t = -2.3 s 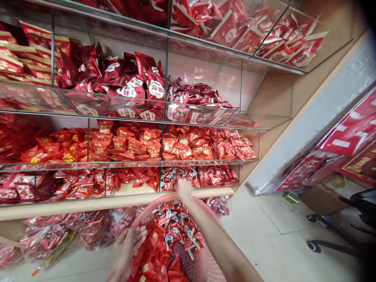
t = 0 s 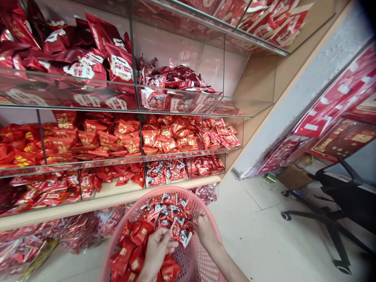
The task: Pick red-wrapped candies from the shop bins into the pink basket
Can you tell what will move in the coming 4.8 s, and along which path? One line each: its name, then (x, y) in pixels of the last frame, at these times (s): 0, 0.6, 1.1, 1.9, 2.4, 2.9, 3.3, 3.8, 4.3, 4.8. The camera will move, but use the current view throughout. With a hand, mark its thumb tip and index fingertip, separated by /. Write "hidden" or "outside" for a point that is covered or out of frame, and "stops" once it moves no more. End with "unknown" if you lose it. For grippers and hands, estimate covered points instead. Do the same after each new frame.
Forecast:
red and white cartoon candy packet: (181, 232) (189, 225) (191, 221) (188, 221) hidden hidden hidden hidden hidden hidden
red and white cartoon candy packet: hidden hidden hidden hidden hidden hidden (180, 170) (173, 183) (167, 214) (161, 210)
left hand: (175, 229)/(171, 236) (190, 216)/(185, 225) (189, 213)/(187, 217) (186, 214)/(183, 209) (144, 221)/(143, 215) (124, 232)/(122, 225) (128, 232)/(127, 225) (140, 230)/(141, 223) (160, 221)/(160, 226) (157, 215)/(157, 220)
right hand: (199, 222)/(193, 218) (199, 215)/(194, 216) (200, 213)/(195, 213) (199, 222)/(195, 219) (190, 194)/(192, 194) (181, 168)/(180, 162) (181, 168)/(180, 166) (178, 180)/(178, 183) (176, 209)/(175, 212) (186, 204)/(185, 205)

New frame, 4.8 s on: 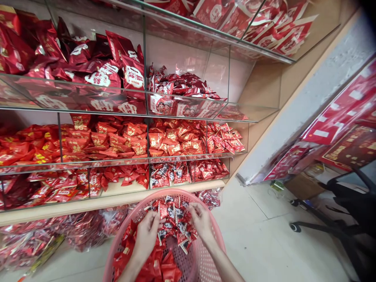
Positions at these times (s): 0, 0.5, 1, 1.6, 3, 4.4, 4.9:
red and white cartoon candy packet: (165, 211) (185, 218) (197, 213) (191, 214) hidden hidden hidden
red and white cartoon candy packet: hidden hidden hidden hidden hidden (165, 172) (173, 182)
left hand: (161, 216)/(161, 221) (181, 215)/(178, 223) (188, 209)/(190, 207) (185, 203)/(187, 204) (137, 217)/(139, 214) (123, 231)/(125, 222) (123, 231)/(125, 222)
right hand: (189, 206)/(188, 208) (198, 213)/(199, 222) (210, 214)/(213, 221) (198, 209)/(201, 214) (179, 182)/(180, 182) (164, 169)/(169, 171) (175, 183)/(176, 184)

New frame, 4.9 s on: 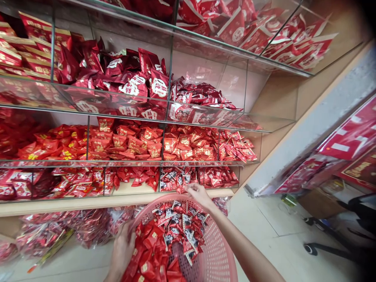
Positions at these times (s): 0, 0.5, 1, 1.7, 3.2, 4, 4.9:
red and white cartoon candy packet: (183, 186) (190, 209) (179, 215) (179, 228) (177, 236) (184, 216) hidden
left hand: (133, 231)/(134, 222) (133, 230)/(135, 221) (168, 218)/(169, 214) (171, 225)/(172, 228) (168, 223)/(169, 229) (178, 208)/(176, 215) (171, 202)/(173, 203)
right hand: (185, 187)/(186, 188) (190, 211)/(189, 202) (186, 226)/(183, 208) (183, 236)/(183, 247) (187, 236)/(185, 246) (199, 231)/(195, 239) (200, 226)/(197, 234)

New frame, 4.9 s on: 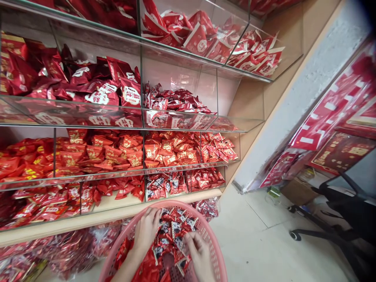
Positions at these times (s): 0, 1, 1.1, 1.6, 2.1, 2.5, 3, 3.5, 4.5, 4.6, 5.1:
red and white cartoon candy packet: hidden (171, 183) (171, 184) (172, 185) (158, 222) (160, 231) (159, 235) (160, 234) (176, 244) (174, 243) (164, 242)
left hand: (158, 212)/(160, 213) (115, 252)/(113, 245) (115, 253)/(113, 245) (121, 245)/(119, 238) (148, 220)/(150, 219) (150, 224)/(152, 224) (149, 224)/(151, 226) (150, 226)/(151, 230) (130, 235)/(130, 231) (131, 235)/(131, 232) (152, 247)/(153, 244)
right hand: (188, 234)/(186, 243) (177, 184)/(171, 183) (177, 184)/(172, 184) (177, 183)/(176, 185) (168, 214)/(169, 221) (168, 220)/(171, 228) (168, 224)/(169, 232) (169, 230)/(169, 236) (178, 241)/(182, 249) (176, 240)/(180, 248) (169, 233)/(174, 241)

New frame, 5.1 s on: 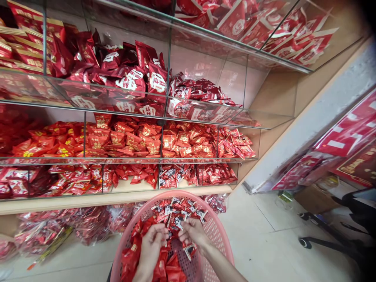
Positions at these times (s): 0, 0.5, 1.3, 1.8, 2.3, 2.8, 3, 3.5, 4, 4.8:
left hand: (165, 229)/(164, 226) (175, 230)/(176, 229) (179, 221)/(178, 223) (177, 225)/(178, 226) (179, 228)/(178, 233) (183, 223)/(178, 232) (183, 222)/(178, 232) (183, 220)/(176, 231) (164, 226)/(158, 238) (134, 228)/(133, 232)
right hand: (179, 219)/(184, 227) (177, 215)/(181, 223) (182, 215)/(184, 215) (184, 219)/(184, 218) (184, 220)/(183, 220) (183, 218)/(184, 221) (184, 217)/(183, 221) (183, 217)/(184, 222) (180, 185)/(182, 187) (171, 169)/(170, 172)

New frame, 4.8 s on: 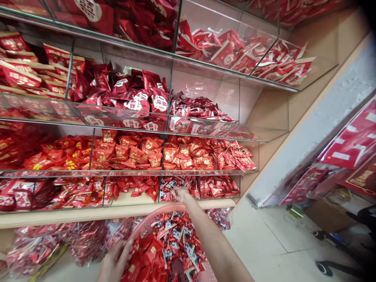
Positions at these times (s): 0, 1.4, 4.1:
red and white cartoon candy packet: (175, 193) (173, 274) hidden
left hand: (133, 245)/(132, 249) (171, 254)/(162, 267) (148, 222)/(149, 223)
right hand: (173, 181)/(171, 184) outside (184, 271)/(179, 280)

